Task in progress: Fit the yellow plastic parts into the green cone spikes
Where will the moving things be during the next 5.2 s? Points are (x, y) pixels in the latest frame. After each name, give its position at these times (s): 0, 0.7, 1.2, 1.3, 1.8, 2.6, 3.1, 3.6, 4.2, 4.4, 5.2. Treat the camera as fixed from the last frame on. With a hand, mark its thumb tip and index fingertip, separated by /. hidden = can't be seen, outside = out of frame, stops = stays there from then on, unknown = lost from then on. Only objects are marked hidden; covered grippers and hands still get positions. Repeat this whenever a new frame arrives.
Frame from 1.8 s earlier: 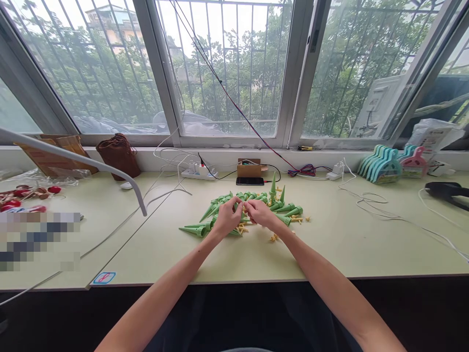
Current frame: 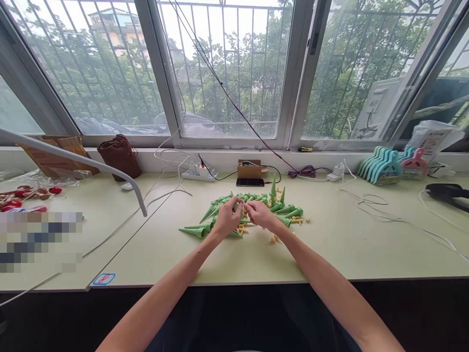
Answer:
left hand: (243, 204)/(244, 206) (241, 205)/(244, 205) (242, 204)/(244, 204) (242, 204)/(245, 204) (242, 204)/(245, 204) (243, 205)/(247, 202) (243, 203)/(239, 191) (243, 199)/(240, 197) (243, 199)/(245, 205) (243, 199)/(245, 205) (243, 199)/(241, 202)

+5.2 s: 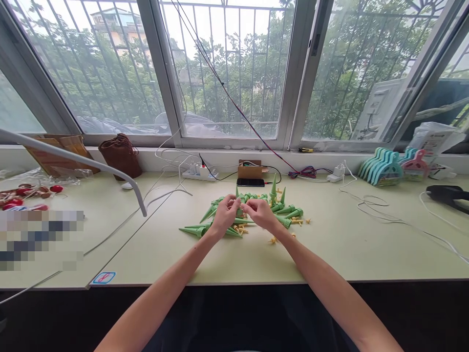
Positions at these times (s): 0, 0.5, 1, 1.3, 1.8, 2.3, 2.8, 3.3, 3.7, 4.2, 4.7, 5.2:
green cone spike: (238, 200) (239, 197) (240, 197) (240, 198) (242, 200) (247, 198) (295, 181) (289, 183) (286, 185) stops
left hand: (243, 199)/(241, 202) (248, 203)/(242, 199) (249, 207)/(245, 198) (249, 207)/(246, 200) (248, 208)/(246, 206) (250, 211)/(247, 206) (253, 208)/(253, 207) (256, 212)/(256, 217) (258, 216)/(257, 222) (259, 222)/(257, 227) (244, 210)/(246, 211) (242, 207)/(243, 207)
right hand: (242, 205)/(249, 215) (247, 200)/(251, 211) (247, 200)/(252, 211) (247, 199)/(253, 211) (248, 197)/(250, 204) (246, 201)/(251, 206) (292, 181)/(289, 185) (294, 178)/(292, 183) (286, 180)/(286, 186) (284, 181)/(285, 186) (278, 183)/(277, 186) (246, 218)/(248, 216)

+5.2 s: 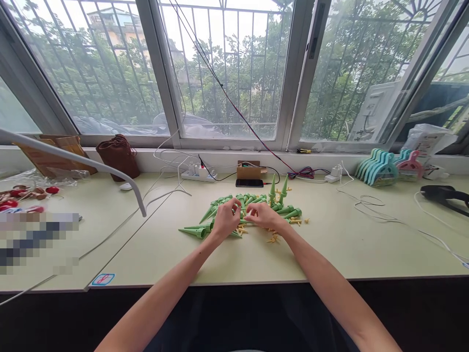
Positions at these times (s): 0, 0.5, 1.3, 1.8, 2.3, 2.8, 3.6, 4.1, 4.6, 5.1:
left hand: (241, 207)/(242, 208) (245, 212)/(246, 212) (245, 213)/(246, 209) (245, 213)/(244, 214) (246, 212)/(245, 209) (247, 213)/(247, 210) (248, 214)/(246, 211) (246, 211)/(243, 210) stops
right hand: (245, 218)/(247, 217) (245, 217)/(245, 217) (253, 197)/(252, 199) (258, 192)/(254, 195) (253, 212)/(251, 207) (253, 214)/(251, 212) (255, 212)/(251, 213) (254, 207)/(247, 207) (247, 210)/(244, 212) (246, 208)/(244, 208)

